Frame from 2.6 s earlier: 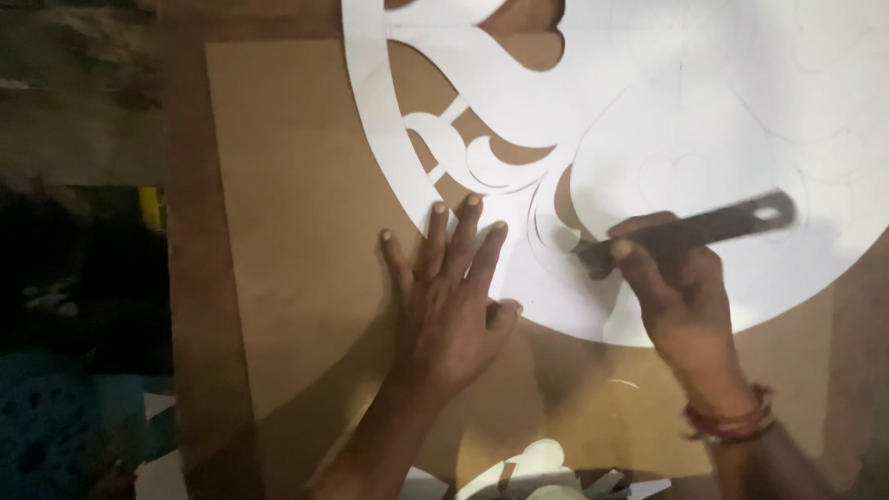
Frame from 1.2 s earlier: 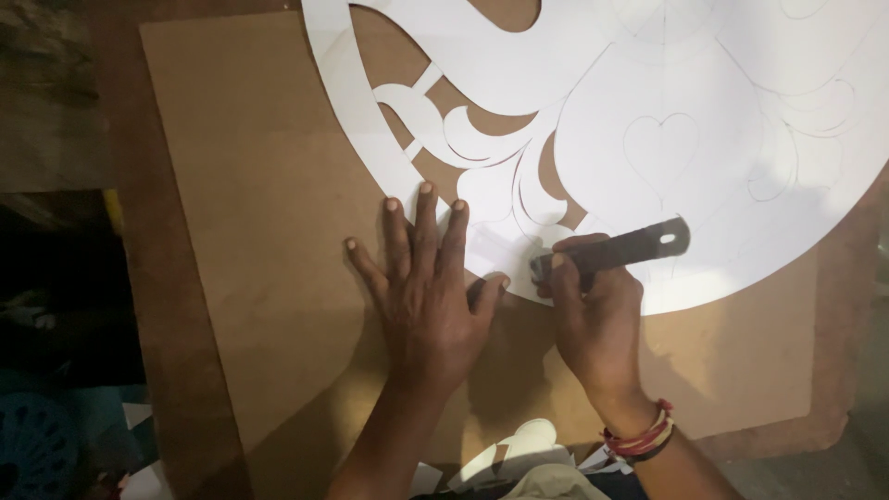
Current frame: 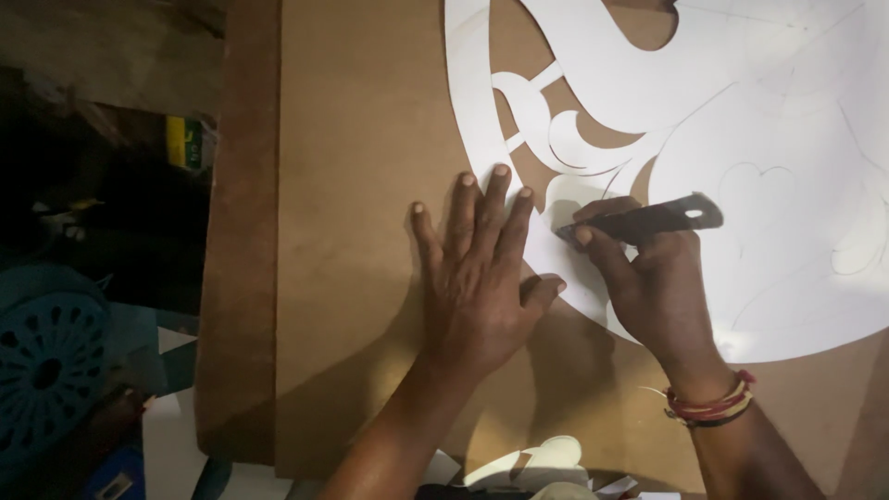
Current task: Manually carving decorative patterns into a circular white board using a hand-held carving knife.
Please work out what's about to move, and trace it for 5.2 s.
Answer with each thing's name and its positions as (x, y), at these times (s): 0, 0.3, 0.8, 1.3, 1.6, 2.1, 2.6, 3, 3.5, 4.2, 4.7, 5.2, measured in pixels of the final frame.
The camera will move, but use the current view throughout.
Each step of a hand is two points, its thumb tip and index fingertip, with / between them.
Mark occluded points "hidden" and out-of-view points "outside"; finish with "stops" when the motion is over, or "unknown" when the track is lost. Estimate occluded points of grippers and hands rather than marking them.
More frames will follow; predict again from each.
flat metal carving knife: (642, 222) (610, 202) (606, 209) (613, 214) (621, 225) (624, 240) (627, 245) (676, 230) (601, 216) (560, 241) (570, 212) (567, 194)
right hand: (581, 232)/(577, 224) (576, 224)/(570, 213) (577, 239)/(577, 232) (587, 244)/(582, 235) (595, 254)/(592, 245) (605, 264)/(597, 250) (614, 272)/(608, 255) (624, 245)/(612, 232) (572, 243)/(564, 220) (580, 225)/(554, 231) (567, 232)/(551, 224) (568, 230)/(582, 215)

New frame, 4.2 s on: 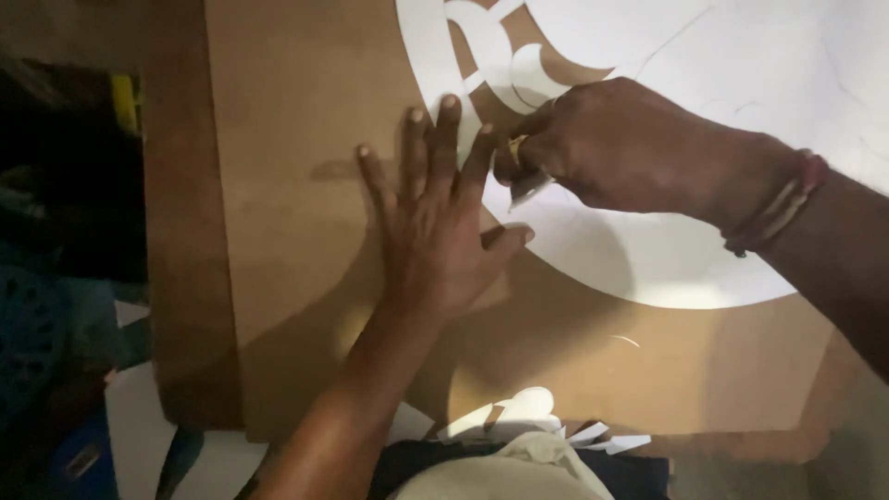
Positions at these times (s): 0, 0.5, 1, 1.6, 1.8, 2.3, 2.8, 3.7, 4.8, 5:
circular white carved board: (708, 62) (708, 62) (708, 62) (708, 62) (708, 62) (708, 62) (708, 62) (708, 62) outside outside
flat metal carving knife: (528, 187) (538, 155) (536, 136) (552, 140) (550, 143) (554, 156) (566, 170) (581, 195) outside outside
left hand: (528, 236)/(488, 127) (527, 235)/(486, 126) (528, 235)/(485, 126) (530, 233)/(488, 126) (531, 234)/(488, 126) (532, 235)/(489, 126) (534, 235)/(495, 127) (534, 238)/(501, 127) (528, 255)/(499, 162) (534, 272)/(510, 180)
right hand: (549, 169)/(522, 177) (535, 176)/(519, 168) (536, 175)/(552, 160) (549, 175)/(588, 176) (547, 179)/(584, 173) (561, 178)/(559, 159) (579, 178)/(544, 165) (598, 179)/(575, 181) outside outside

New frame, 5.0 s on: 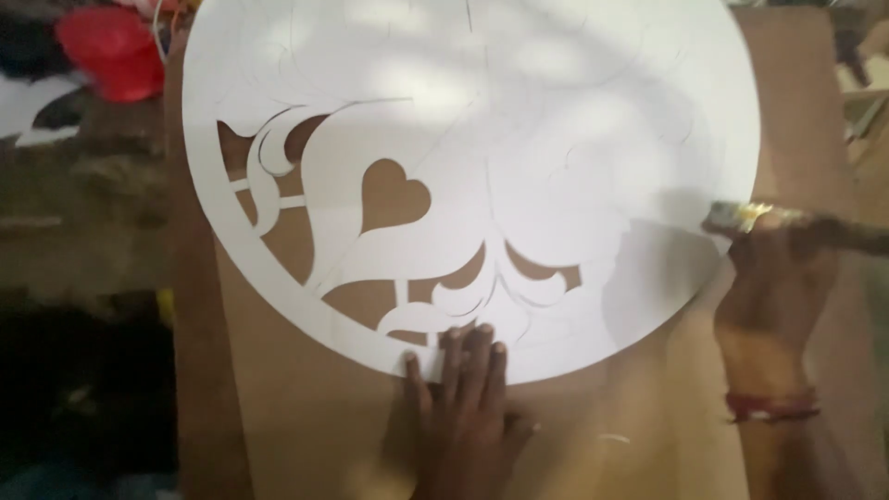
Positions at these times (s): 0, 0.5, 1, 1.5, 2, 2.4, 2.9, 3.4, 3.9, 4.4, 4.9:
circular white carved board: (472, 104) (343, 168) (358, 211) (358, 211) (358, 211) (358, 211) (358, 211) (358, 211) (348, 183) (302, 223) (309, 228)
flat metal carving knife: (806, 229) (701, 308) (603, 304) (604, 304) (574, 303) (554, 289) (563, 279) (710, 346) (716, 351) (679, 289) (662, 263)
left hand: (535, 422)/(492, 347) (534, 412)/(512, 359) (533, 416)/(520, 363) (528, 406)/(511, 353) (533, 410)/(514, 352) (534, 409)/(516, 353) (530, 405)/(515, 348) (526, 399)/(515, 344) (516, 363)/(519, 299) (542, 331)/(530, 272) (544, 329)/(529, 271)
right hand: (761, 215)/(783, 207) (639, 296)/(632, 287) (558, 316)/(554, 308) (558, 319)/(554, 313) (546, 317)/(542, 308) (549, 315)/(555, 309) (549, 313)/(569, 318) (647, 344)/(640, 333) (658, 346)/(660, 323) (627, 288)/(625, 272) (611, 266)/(609, 257)

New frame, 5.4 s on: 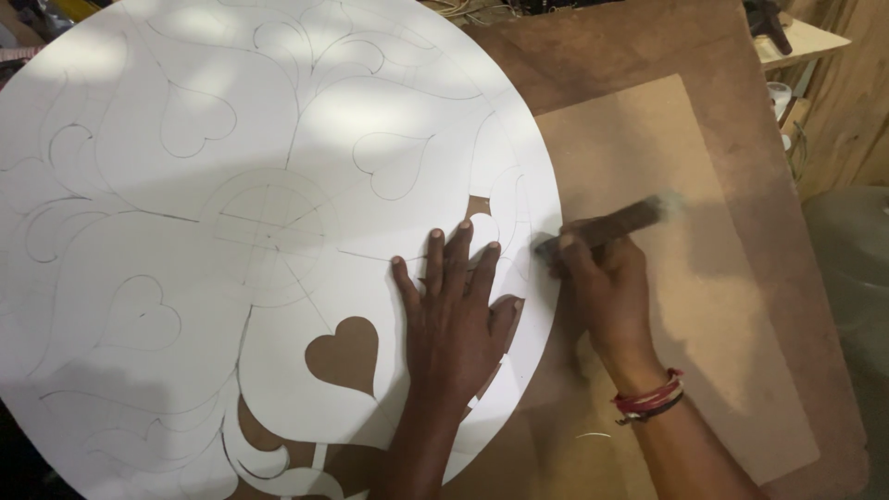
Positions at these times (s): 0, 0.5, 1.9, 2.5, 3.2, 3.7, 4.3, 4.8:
flat metal carving knife: (608, 228) (609, 203) (585, 182) (589, 194) (590, 212) (584, 232) (584, 243) (601, 239)
right hand: (565, 238)/(559, 239) (566, 214)/(566, 209) (555, 208)/(553, 199) (556, 225)/(553, 214) (558, 241)/(554, 229) (550, 257)/(551, 246) (552, 270)/(551, 256) (562, 254)/(558, 249)

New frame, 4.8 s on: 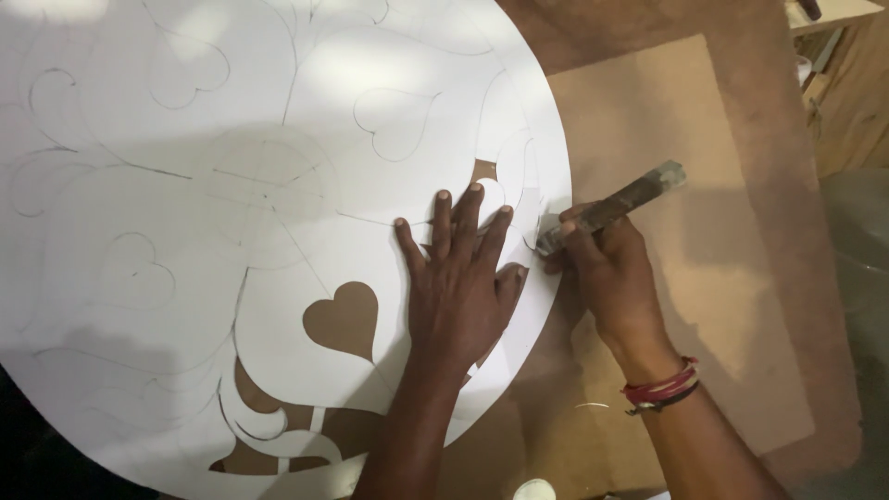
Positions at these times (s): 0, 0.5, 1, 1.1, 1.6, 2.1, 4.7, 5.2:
circular white carved board: (264, 194) (264, 194) (264, 194) (264, 194) (278, 237) (269, 240) hidden hidden
flat metal carving knife: (611, 208) (601, 169) (639, 205) (628, 212) (633, 220) (689, 220) (602, 241) (599, 266)
small white cut-out scrap: (532, 225) (511, 207) (516, 170) (505, 159) (740, 425) hidden hidden hidden
left hand: (516, 270)/(504, 211) (519, 273)/(489, 211) (503, 187)/(497, 180) (500, 178)/(494, 175) (513, 289)/(489, 228) (496, 317)/(485, 243) unknown
right hand: (570, 224)/(565, 219) (559, 187)/(550, 181) (589, 202)/(579, 201) (587, 212)/(580, 206) (590, 221)/(581, 217) (631, 225)/(631, 202) (558, 257)/(549, 253) (561, 285)/(549, 277)

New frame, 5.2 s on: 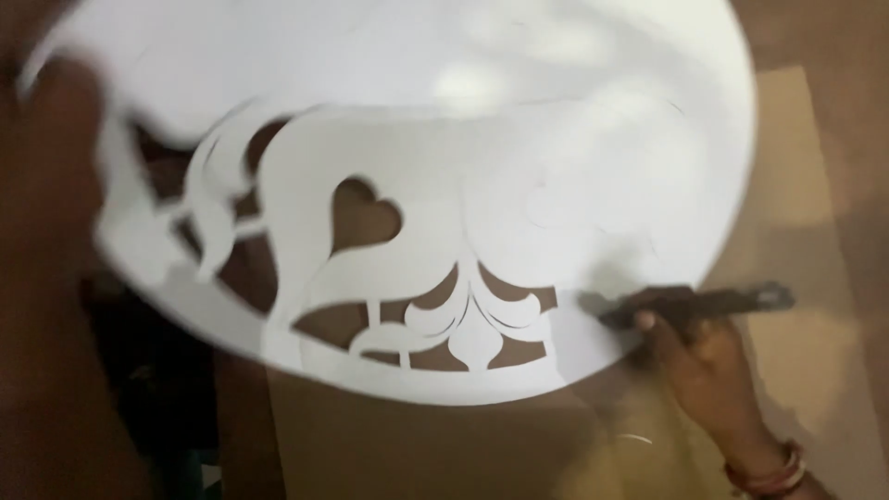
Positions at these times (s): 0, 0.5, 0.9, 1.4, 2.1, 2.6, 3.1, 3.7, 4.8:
circular white carved board: hidden (635, 156) (609, 163) (585, 201) stops
flat metal carving knife: (694, 304) (634, 398) (615, 351) (574, 298) (532, 291) (534, 283) (551, 294) (566, 296) (604, 331)
right hand: (648, 316)/(633, 305) (586, 399)/(582, 390) (568, 358)/(562, 347) (530, 310)/(529, 297) (506, 311)/(507, 304) (520, 314)/(516, 304) (527, 321)/(528, 314) (534, 321)/(535, 314) (551, 335)/(546, 326)

